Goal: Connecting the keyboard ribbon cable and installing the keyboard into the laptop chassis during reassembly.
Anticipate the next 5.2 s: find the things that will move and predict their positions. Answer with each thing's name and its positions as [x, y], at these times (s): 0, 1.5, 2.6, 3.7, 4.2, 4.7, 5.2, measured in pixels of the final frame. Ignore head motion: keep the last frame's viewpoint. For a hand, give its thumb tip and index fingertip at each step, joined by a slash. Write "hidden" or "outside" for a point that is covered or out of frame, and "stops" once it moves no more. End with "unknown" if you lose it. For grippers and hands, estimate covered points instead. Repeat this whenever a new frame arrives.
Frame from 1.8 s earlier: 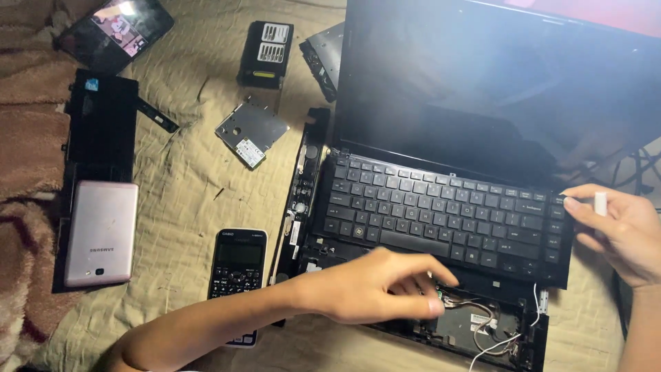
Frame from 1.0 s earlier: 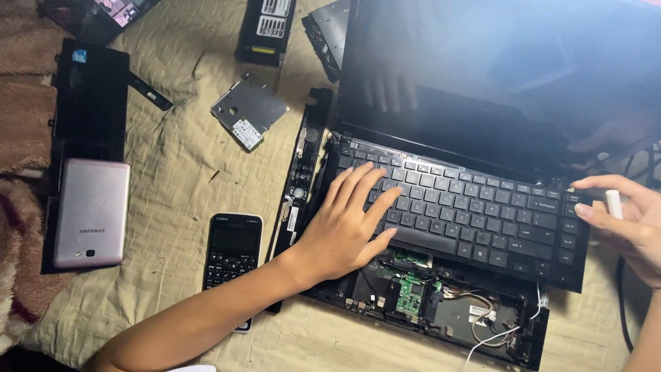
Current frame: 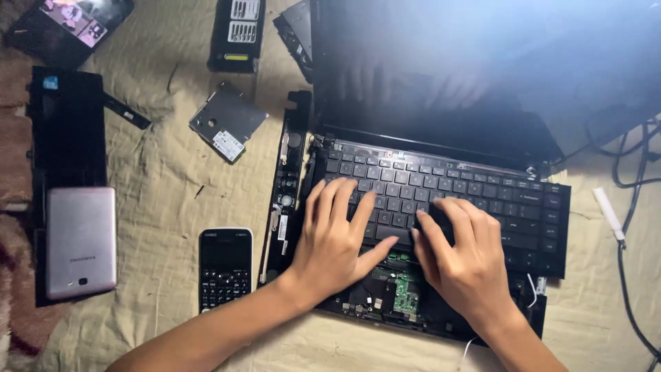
left hand: [397, 236]/[371, 193] [377, 220]/[379, 201] [378, 231]/[381, 219] [387, 230]/[356, 190] [390, 240]/[390, 214] [392, 240]/[399, 206] [388, 235]/[387, 196]
right hand: [417, 228]/[423, 213] [414, 231]/[429, 213] [411, 234]/[420, 212] [435, 218]/[453, 204] [422, 234]/[427, 221] [415, 231]/[433, 203] [414, 233]/[425, 208]

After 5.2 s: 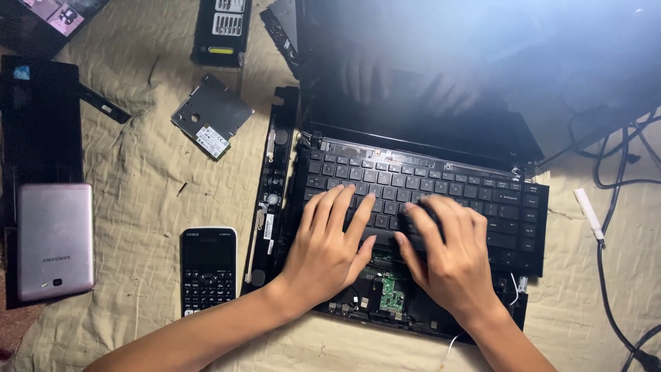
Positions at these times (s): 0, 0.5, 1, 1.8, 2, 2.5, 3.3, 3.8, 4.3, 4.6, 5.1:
left hand: [373, 234]/[371, 195] [384, 244]/[371, 193] [387, 246]/[378, 193] [398, 262]/[376, 199] [399, 264]/[371, 204] [398, 259]/[379, 208] [376, 234]/[359, 213] [392, 250]/[373, 199] [391, 250]/[373, 198] [394, 256]/[374, 212] [392, 262]/[390, 216]
right hand: [399, 232]/[410, 207] [400, 227]/[410, 204] [400, 229]/[415, 204] [402, 232]/[413, 210] [408, 224]/[421, 200] [401, 230]/[412, 206] [402, 229]/[414, 208] [409, 226]/[421, 205] [411, 227]/[420, 229] [406, 230]/[413, 223] [397, 243]/[399, 228]

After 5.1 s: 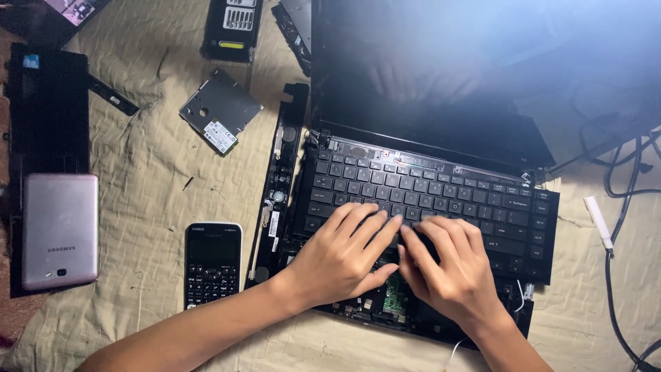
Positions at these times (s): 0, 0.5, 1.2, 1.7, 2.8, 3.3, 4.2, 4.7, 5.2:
left hand: [397, 264]/[397, 218] [403, 267]/[384, 208] [402, 265]/[395, 199] [397, 257]/[387, 214] [387, 242]/[372, 204] [379, 233]/[370, 197] [392, 252]/[374, 198] [394, 255]/[381, 195] [383, 243]/[367, 191]
right hand: [403, 246]/[406, 231] [407, 234]/[418, 219] [408, 235]/[413, 209] [409, 232]/[415, 213] [420, 233]/[419, 213] [432, 223]/[434, 208] [419, 230]/[420, 210] [444, 219]/[456, 193] [528, 218]/[543, 190]

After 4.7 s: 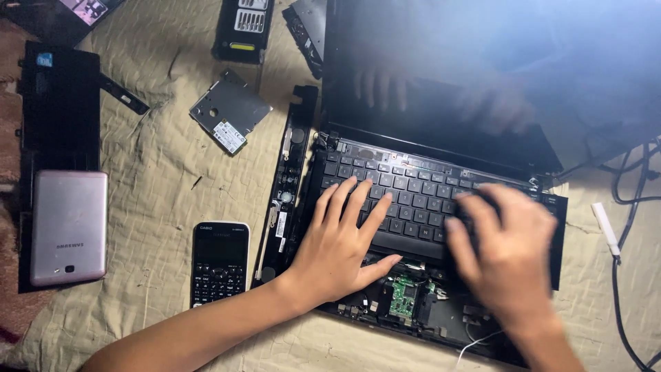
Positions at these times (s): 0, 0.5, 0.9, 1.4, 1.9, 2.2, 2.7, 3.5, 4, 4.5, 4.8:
left hand: [402, 257]/[390, 196] [391, 244]/[376, 192] [388, 240]/[374, 193] [391, 241]/[378, 197] [393, 245]/[380, 196] [396, 247]/[385, 196] [395, 247]/[381, 196] [393, 243]/[378, 196] [391, 241]/[381, 197] [399, 249]/[397, 206] [402, 259]/[403, 212]
right hand: [452, 221]/[465, 195] [535, 222]/[550, 195] [548, 217]/[549, 200] [551, 209]/[551, 202] [548, 213]/[550, 203] [547, 214]/[549, 203] [546, 212]/[548, 202] [406, 246]/[426, 214] [411, 248]/[442, 217] stops

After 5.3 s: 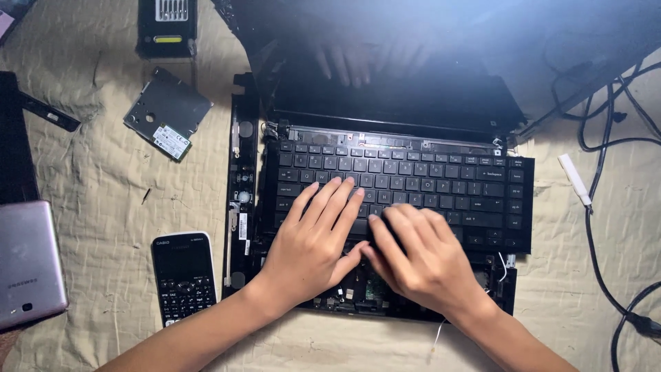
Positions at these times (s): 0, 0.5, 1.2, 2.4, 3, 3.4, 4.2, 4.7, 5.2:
left hand: [368, 243]/[361, 192] [369, 239]/[355, 186] [369, 239]/[355, 187] [359, 226]/[338, 183] [358, 226]/[340, 182] [360, 228]/[341, 180] [357, 224]/[340, 180] [358, 224]/[341, 179] [334, 230]/[347, 209]
right hand: [363, 244]/[374, 220] [405, 214]/[428, 186] [392, 214]/[422, 186] [390, 214]/[415, 185] [393, 212]/[412, 188] [391, 213]/[410, 189] [392, 212]/[411, 185] [390, 213]/[409, 183] [344, 217]/[349, 185]

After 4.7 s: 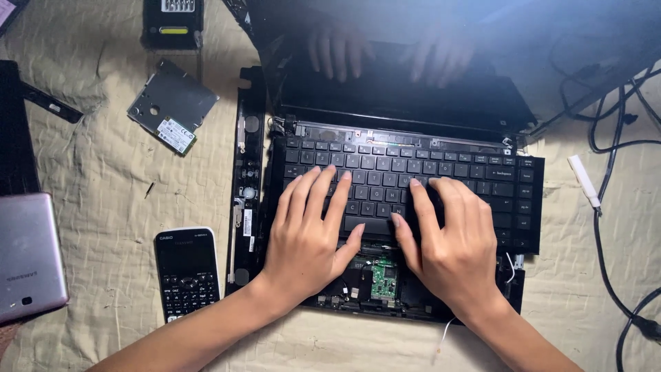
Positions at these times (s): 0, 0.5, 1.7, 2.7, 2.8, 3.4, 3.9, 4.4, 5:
left hand: [363, 222]/[348, 177] [340, 228]/[354, 206] [342, 224]/[349, 189] [347, 226]/[348, 186] [348, 227]/[349, 186] [349, 227]/[351, 185] [345, 224]/[346, 188] stops
right hand: [397, 211]/[417, 182] [350, 215]/[356, 183] [346, 218]/[354, 184] [343, 217]/[354, 182] [342, 217]/[354, 183] [342, 220]/[354, 182] [351, 218]/[351, 182] [346, 223]/[352, 184] [354, 218]/[352, 178]

